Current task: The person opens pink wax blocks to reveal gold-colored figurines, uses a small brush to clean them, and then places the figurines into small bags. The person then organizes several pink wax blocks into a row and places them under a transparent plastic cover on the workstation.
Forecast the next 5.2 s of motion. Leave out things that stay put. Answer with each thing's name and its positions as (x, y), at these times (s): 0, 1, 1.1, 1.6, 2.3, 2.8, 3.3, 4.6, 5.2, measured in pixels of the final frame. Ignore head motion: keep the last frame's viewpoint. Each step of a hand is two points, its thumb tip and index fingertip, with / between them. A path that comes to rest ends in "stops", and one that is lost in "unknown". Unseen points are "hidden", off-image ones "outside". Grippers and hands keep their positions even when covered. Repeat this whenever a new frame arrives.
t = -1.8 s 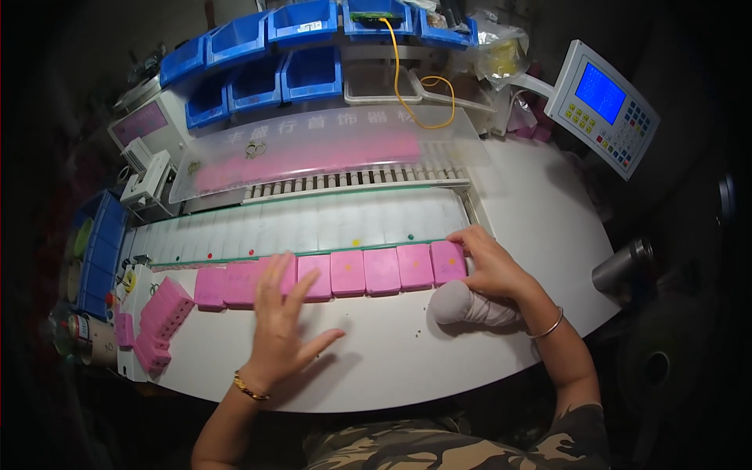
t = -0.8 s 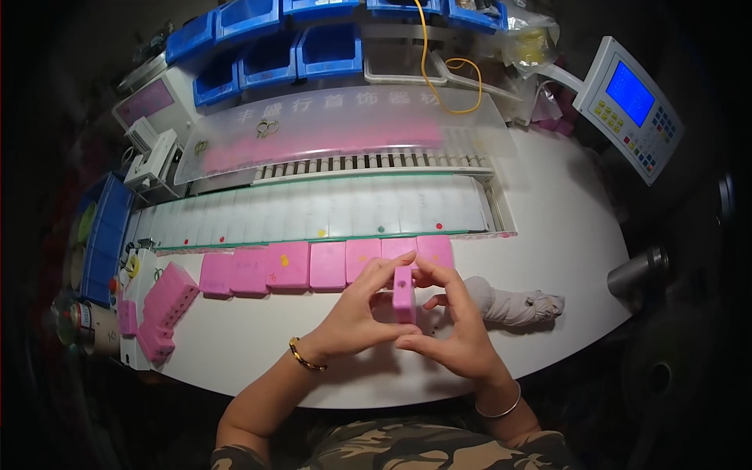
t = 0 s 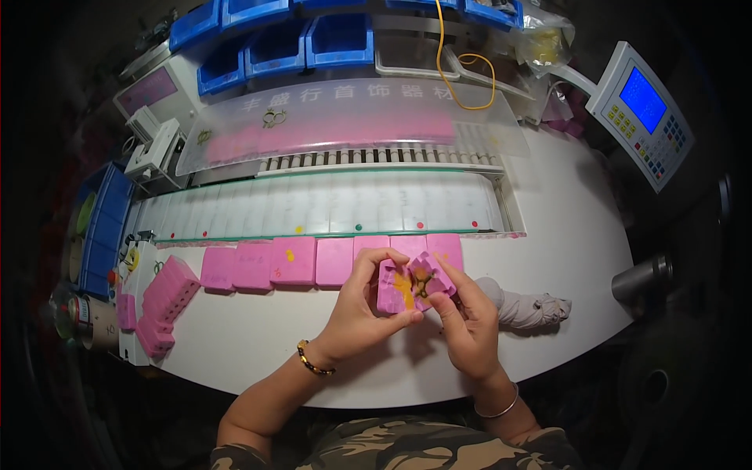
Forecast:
pink rubber mold block: (414, 286) (390, 315) (379, 311) (374, 315) (371, 298) (386, 316) (380, 312) stops
small dark green wax figurine: (422, 286) (399, 292) (385, 293) (370, 304) (419, 255) (413, 265) (415, 264) (404, 269) (400, 272)
left hand: (420, 321)/(406, 259) (392, 276)/(391, 286) (383, 266)/(378, 284) (366, 260)/(371, 279) (348, 243)/(370, 265) (396, 283)/(404, 271) (390, 276)/(395, 265) (383, 274)/(388, 269) (384, 272)/(388, 272)
right hand: (429, 300)/(433, 260) (385, 331)/(398, 260) (377, 337)/(398, 257) (395, 311)/(391, 297) (437, 256)/(442, 253) (430, 272)/(438, 267) (428, 273)/(436, 268) (420, 278)/(422, 271) (416, 279)/(417, 272)

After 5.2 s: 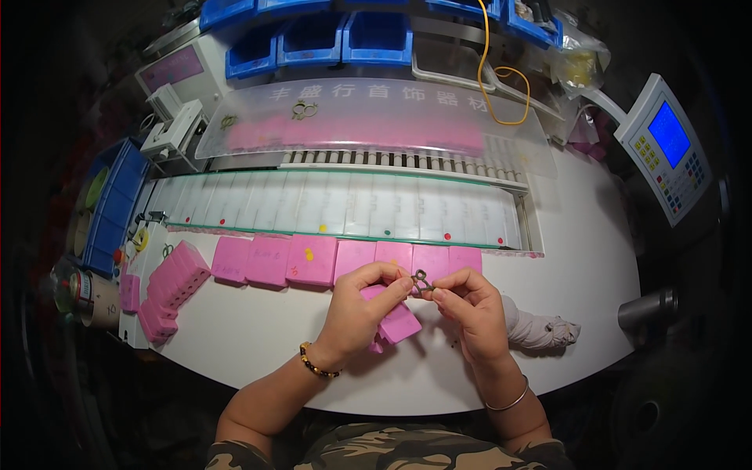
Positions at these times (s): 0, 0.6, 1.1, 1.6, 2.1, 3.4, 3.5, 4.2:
left hand: (405, 281)/(409, 282) (407, 283)/(408, 282) (413, 284)/(411, 278) (410, 285)/(409, 281) (402, 276)/(404, 270) (415, 296)/(415, 277) stops

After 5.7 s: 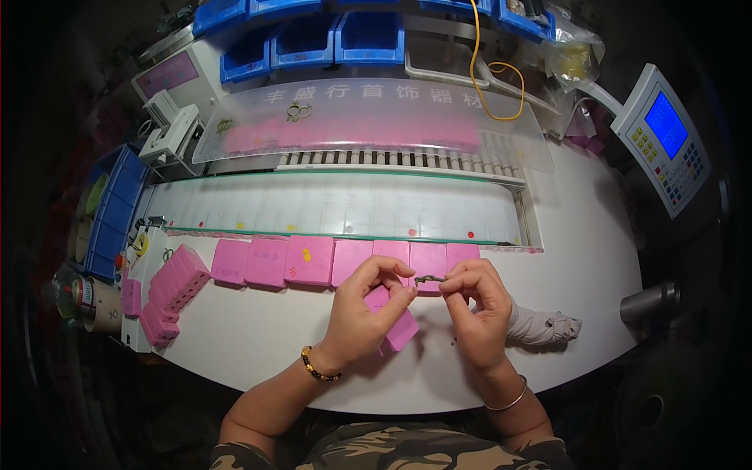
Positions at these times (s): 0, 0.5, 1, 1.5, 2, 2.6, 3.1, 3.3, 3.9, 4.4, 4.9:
pink rubber mold block: (395, 323) (380, 310) (383, 309) (406, 314) (405, 313) (407, 313) (445, 295) (444, 288) (434, 276) (430, 274) (422, 284)
small dark green wax figurine: (428, 280) (425, 283) hidden hidden hidden hidden hidden hidden (392, 333) stops
left hand: (410, 292)/(408, 274) (343, 252)/(367, 243) (356, 247)/(382, 251) (397, 265)/(433, 297) (392, 259)/(442, 295) (395, 260)/(443, 295) (429, 307)/(415, 267) (431, 308)/(427, 279) (395, 268)/(414, 256) (390, 266)/(405, 249) (403, 277)/(415, 256)
right hand: (448, 289)/(447, 287) (449, 289)/(447, 287) (402, 330)/(418, 287) (440, 280)/(428, 289) (441, 278)/(431, 289) (441, 281)/(431, 290) (438, 285)/(454, 280) (448, 280)/(461, 275) (470, 261)/(457, 256) (467, 262)/(453, 260) (438, 278)/(435, 277)

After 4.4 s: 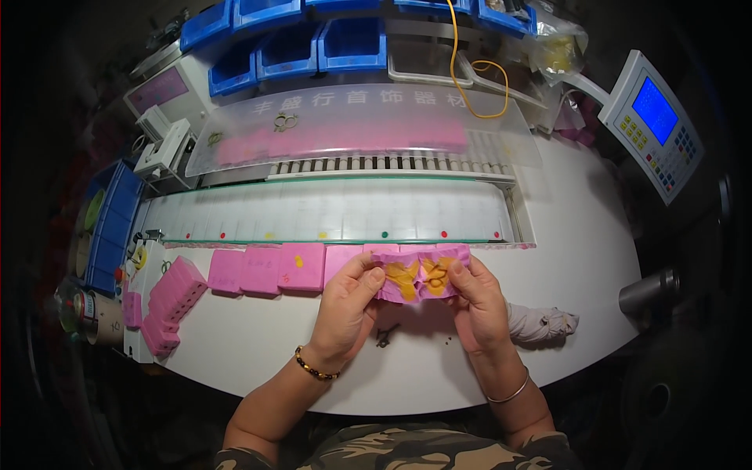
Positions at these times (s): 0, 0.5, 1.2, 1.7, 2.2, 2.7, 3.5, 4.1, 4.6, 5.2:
pink rubber mold block: (419, 275) (411, 286) (400, 294) (398, 290) (394, 295) (396, 295) (407, 281) stops
left hand: (379, 269)/(394, 252) (393, 279)/(404, 258) (398, 284)/(400, 269) (393, 279)/(396, 264) (396, 284)/(395, 269) (402, 281)/(398, 269) (389, 266)/(392, 230) (371, 257)/(391, 235) (366, 256)/(391, 235) (365, 258)/(395, 241)
right hand: (456, 261)/(442, 260) (427, 278)/(425, 278) (425, 290)/(423, 289) (435, 271)/(427, 277) (428, 282)/(421, 283) (436, 276)/(424, 273) (455, 264)/(438, 256) (459, 261)/(443, 254) stops

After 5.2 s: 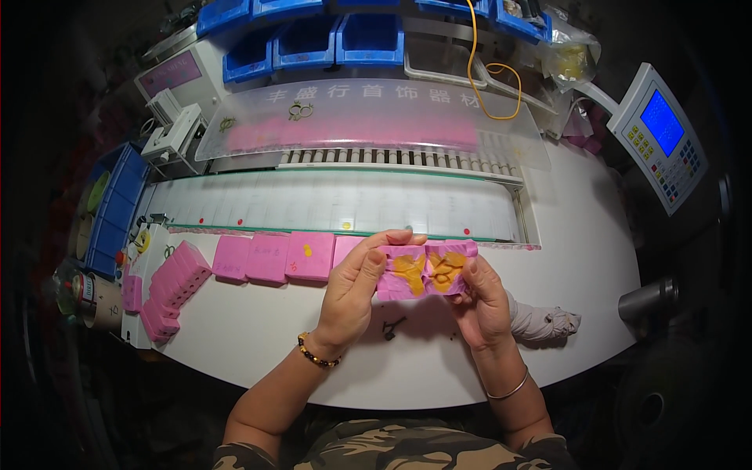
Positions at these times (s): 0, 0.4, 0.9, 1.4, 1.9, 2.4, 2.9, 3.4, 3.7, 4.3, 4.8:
pink rubber mold block: (424, 270) (420, 286) (351, 296) (305, 306) (294, 307) stops
pink rubber mold block: (461, 255) (461, 255) (461, 255) (468, 263) (416, 338) (409, 343) (422, 318) (416, 339) (398, 327) (394, 303) (373, 295)
small dark green wax figurine: hidden hidden hidden hidden hidden hidden (427, 309) (408, 310) (395, 310) (432, 300) (427, 256)
left hand: (378, 248)/(406, 233) (424, 286)/(425, 256) (353, 283)/(357, 274) (325, 299)/(320, 283) (420, 360)/(430, 294) (399, 372)/(421, 308) (432, 358)/(411, 325) (402, 300)/(428, 292) (382, 261)/(417, 285) (372, 245)/(399, 261) (363, 227)/(382, 259)
right hand: (470, 259)/(456, 253) (446, 268)/(429, 270) (484, 253)/(480, 231) (471, 287)/(467, 236) (412, 388)/(428, 297) (403, 372)/(418, 312) (451, 302)/(443, 273) (411, 354)/(414, 285) (399, 348)/(419, 281) (443, 291)/(443, 279) (442, 243)/(435, 238)

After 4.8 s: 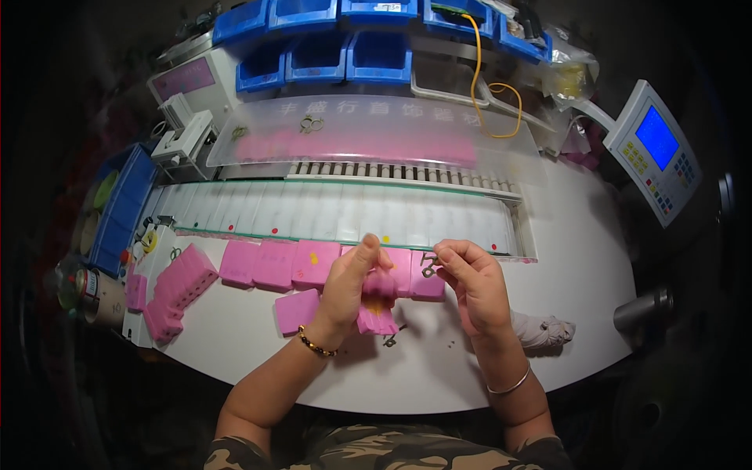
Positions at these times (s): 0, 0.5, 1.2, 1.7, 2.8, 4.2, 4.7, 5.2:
pink rubber mold block: (377, 301) (392, 319) (393, 313) (394, 312) (394, 315) hidden (394, 315) (394, 315)
small dark green wax figurine: (429, 266) (423, 277) (416, 273) (415, 271) (417, 278) (418, 272) (419, 272) (423, 265)
left hand: (369, 236)/(386, 268) (407, 283)/(411, 270) (409, 288)/(403, 264) (408, 286)/(401, 259) (407, 289)/(404, 274) unknown
right hand: (443, 253)/(437, 248) (438, 271)/(439, 267) (431, 279)/(431, 268) (432, 278)/(430, 265) (432, 274)/(425, 267) (435, 273)/(428, 264) (435, 273)/(428, 264) (441, 272)/(440, 263)

